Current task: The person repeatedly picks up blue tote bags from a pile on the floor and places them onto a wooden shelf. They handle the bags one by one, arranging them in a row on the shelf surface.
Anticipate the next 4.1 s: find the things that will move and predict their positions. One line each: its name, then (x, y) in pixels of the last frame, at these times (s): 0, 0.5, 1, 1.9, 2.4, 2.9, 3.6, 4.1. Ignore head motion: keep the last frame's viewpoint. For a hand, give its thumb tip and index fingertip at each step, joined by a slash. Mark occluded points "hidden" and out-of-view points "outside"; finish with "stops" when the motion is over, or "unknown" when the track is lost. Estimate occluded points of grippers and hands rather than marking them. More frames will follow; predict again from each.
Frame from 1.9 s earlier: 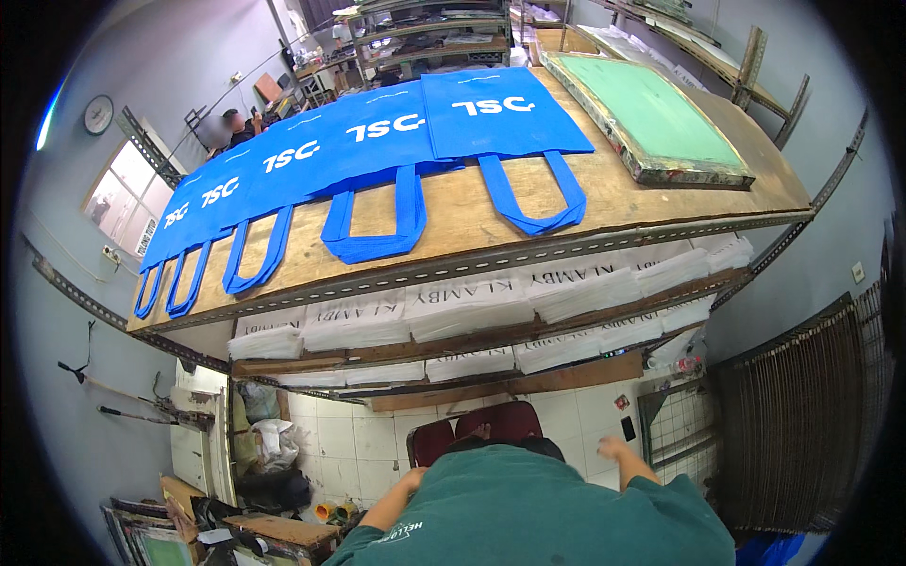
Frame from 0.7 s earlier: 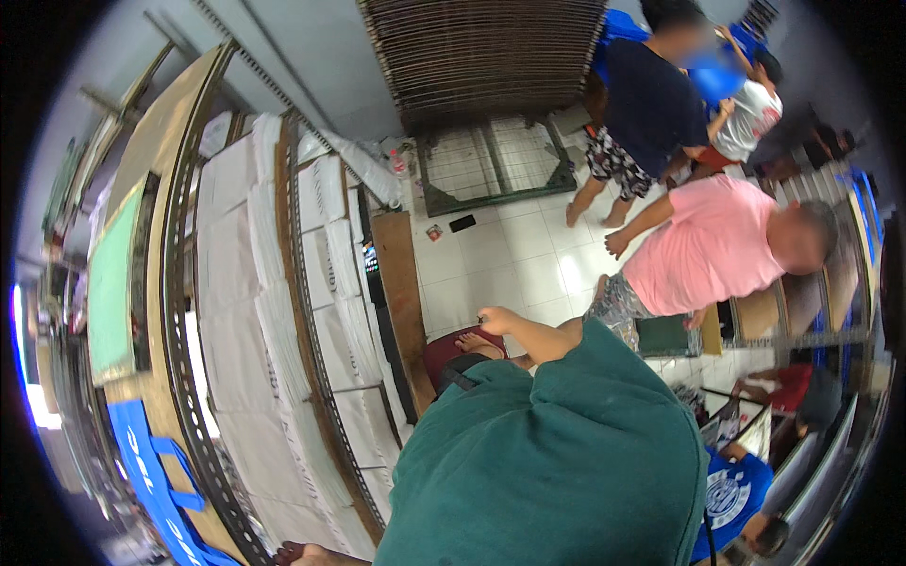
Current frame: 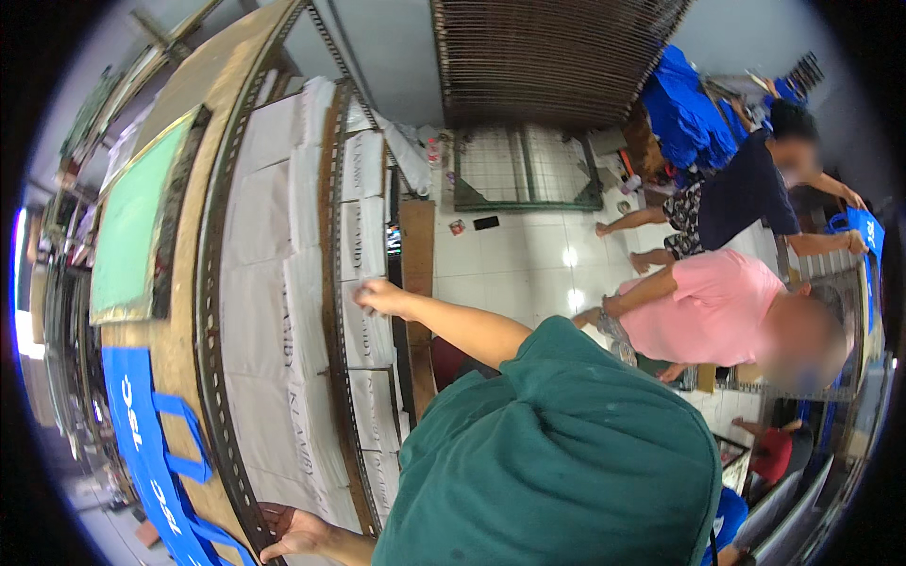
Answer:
left hand: (267, 563)/(244, 527) (248, 522)/(229, 490) (263, 565)/(240, 530) (255, 538)/(239, 497) (262, 535)/(243, 497) (263, 534)/(243, 498) (269, 537)/(251, 504) (273, 525)/(263, 497)
right hand: (358, 301)/(358, 299) (579, 306)/(584, 301) (470, 277)/(469, 268) (232, 175)/(214, 193) (239, 218)/(221, 239) (236, 226)/(219, 247) (240, 247)/(228, 265) (493, 262)/(500, 258)

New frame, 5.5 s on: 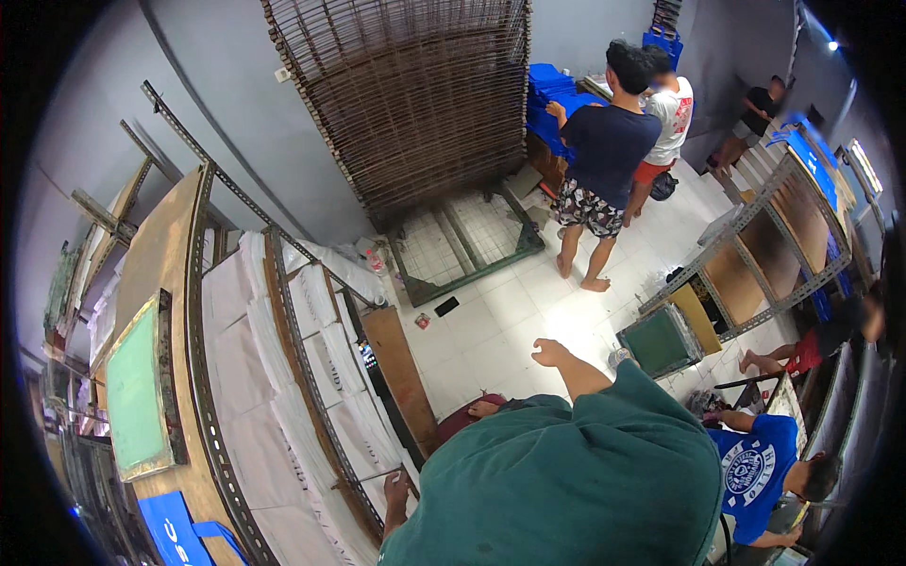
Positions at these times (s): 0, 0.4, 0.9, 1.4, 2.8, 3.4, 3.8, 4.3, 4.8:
left hand: (404, 473)/(400, 474) (412, 476)/(407, 477) (415, 482)/(405, 486) (490, 544)/(495, 549) (444, 498)/(444, 497) (430, 500)/(439, 496) (486, 531)/(496, 539) (448, 506)/(454, 511) (420, 485)/(420, 491)
right hand: (533, 357)/(535, 346) (543, 356)/(547, 345) (530, 357)/(530, 344) (404, 350)/(395, 344) (441, 368)/(434, 361) (435, 366)/(429, 359) (444, 364)/(436, 358) (461, 360)/(457, 349) (560, 364)/(560, 355)

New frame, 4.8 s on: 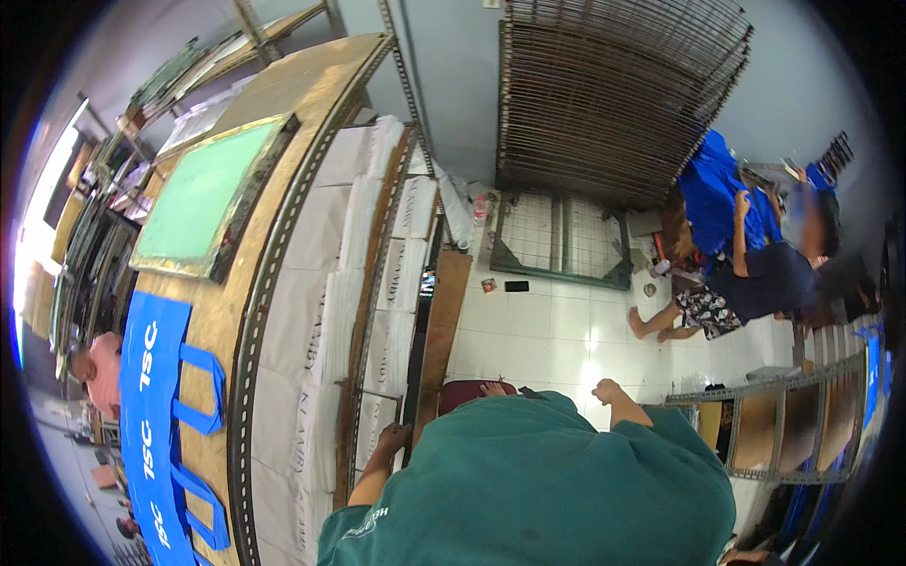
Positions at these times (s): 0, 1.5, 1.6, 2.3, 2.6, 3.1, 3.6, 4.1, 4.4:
blue TSC tote bag: hidden (540, 204) (525, 192) (243, 185) (143, 189) (167, 255) stops
left hand: (411, 426)/(406, 431) (500, 261)/(506, 268) (486, 249)/(488, 248) (170, 93)/(165, 65) unknown
right hand: (591, 395)/(596, 388) (546, 213)/(527, 217) (538, 209)/(518, 208) (392, 206)/(338, 225) (256, 179)/(251, 143) (207, 202)/(198, 195) (212, 197)/(204, 197) (208, 198)/(202, 203) (209, 196)/(206, 181)

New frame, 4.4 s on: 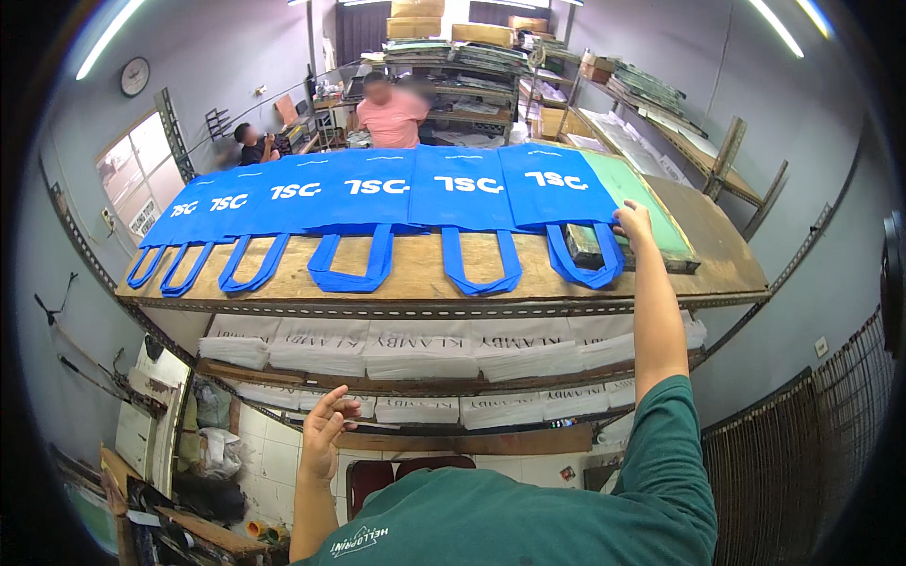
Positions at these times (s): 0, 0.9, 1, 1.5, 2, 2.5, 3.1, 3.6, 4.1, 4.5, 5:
blue TSC tote bag: hidden hidden hidden hidden hidden (643, 561) (650, 536) (734, 439) (742, 296) (678, 170) (634, 200)
left hand: (342, 415)/(344, 389) (437, 451)/(446, 424) (430, 450)/(438, 424) (389, 452)/(389, 443) (445, 430)/(442, 425) (470, 458)/(469, 447) (568, 527)/(571, 516) (751, 406)/(751, 403) (770, 194)/(771, 190) (619, 67)/(600, 69) (323, 328)/(313, 279)
right hand: (618, 214)/(625, 203) (606, 216)/(609, 209) (616, 214)/(622, 203) (548, 528)/(555, 528) outside outside outside/(656, 565) (693, 455)/(703, 446) (725, 410)/(720, 384) (701, 248)/(711, 240) (678, 234)/(680, 225)

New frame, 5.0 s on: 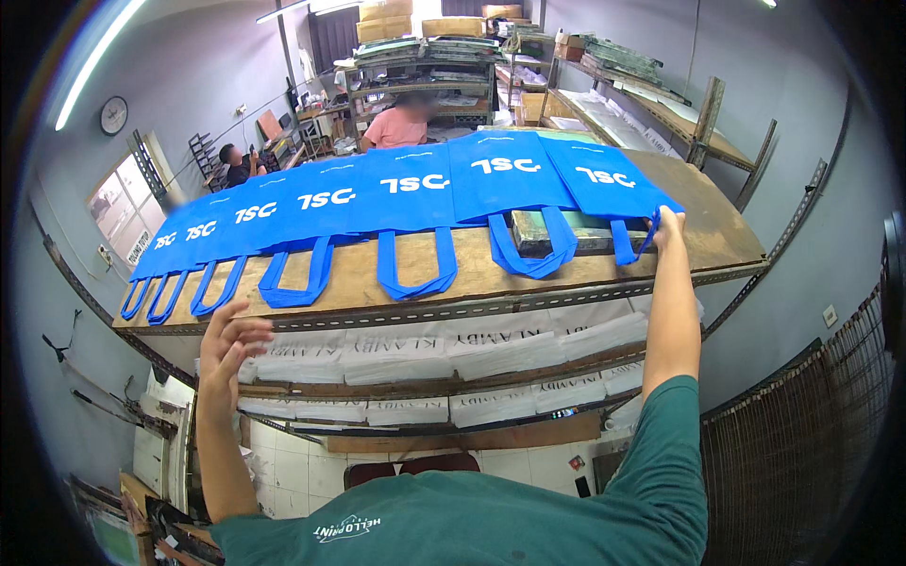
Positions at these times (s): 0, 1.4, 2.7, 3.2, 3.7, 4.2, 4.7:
blue TSC tote bag: (604, 177) (587, 170) (598, 174) stops
blue TSC tote bag: hidden hidden hidden hidden outside (683, 477) (719, 437)
left hand: (242, 343)/(247, 298) (266, 408)/(269, 367) (442, 448)/(467, 424) (523, 483)/(540, 473) (517, 491)/(530, 483) (659, 502)/(658, 491) (778, 359)/(774, 354)
right hand: (657, 208)/(659, 199) (636, 180)/(650, 191) (605, 447)/(617, 442) outside outside (681, 529)/(676, 516) (637, 455)/(632, 423)

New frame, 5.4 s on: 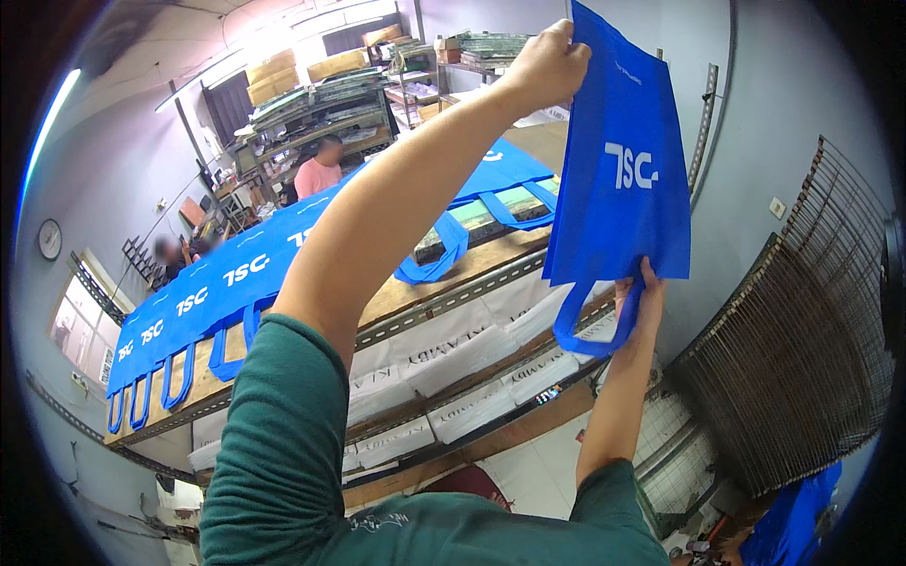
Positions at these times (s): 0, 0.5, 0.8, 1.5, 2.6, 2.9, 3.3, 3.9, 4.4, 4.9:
blue TSC tote bag: (626, 158) (562, 108) (542, 149) (538, 155) (547, 153) stops
left hand: (582, 46)/(574, 40) (389, 151)/(381, 104) (286, 408)/(273, 341) (304, 427)/(283, 373) (303, 457)/(291, 400) (304, 467)/(291, 408) (345, 459)/(338, 415) (411, 352)/(407, 333) (423, 349)/(415, 328) (427, 387)/(417, 359)
right hand: (643, 258)/(649, 245) (603, 150)/(602, 145) (586, 158)/(584, 155) (583, 159)/(581, 162) unknown

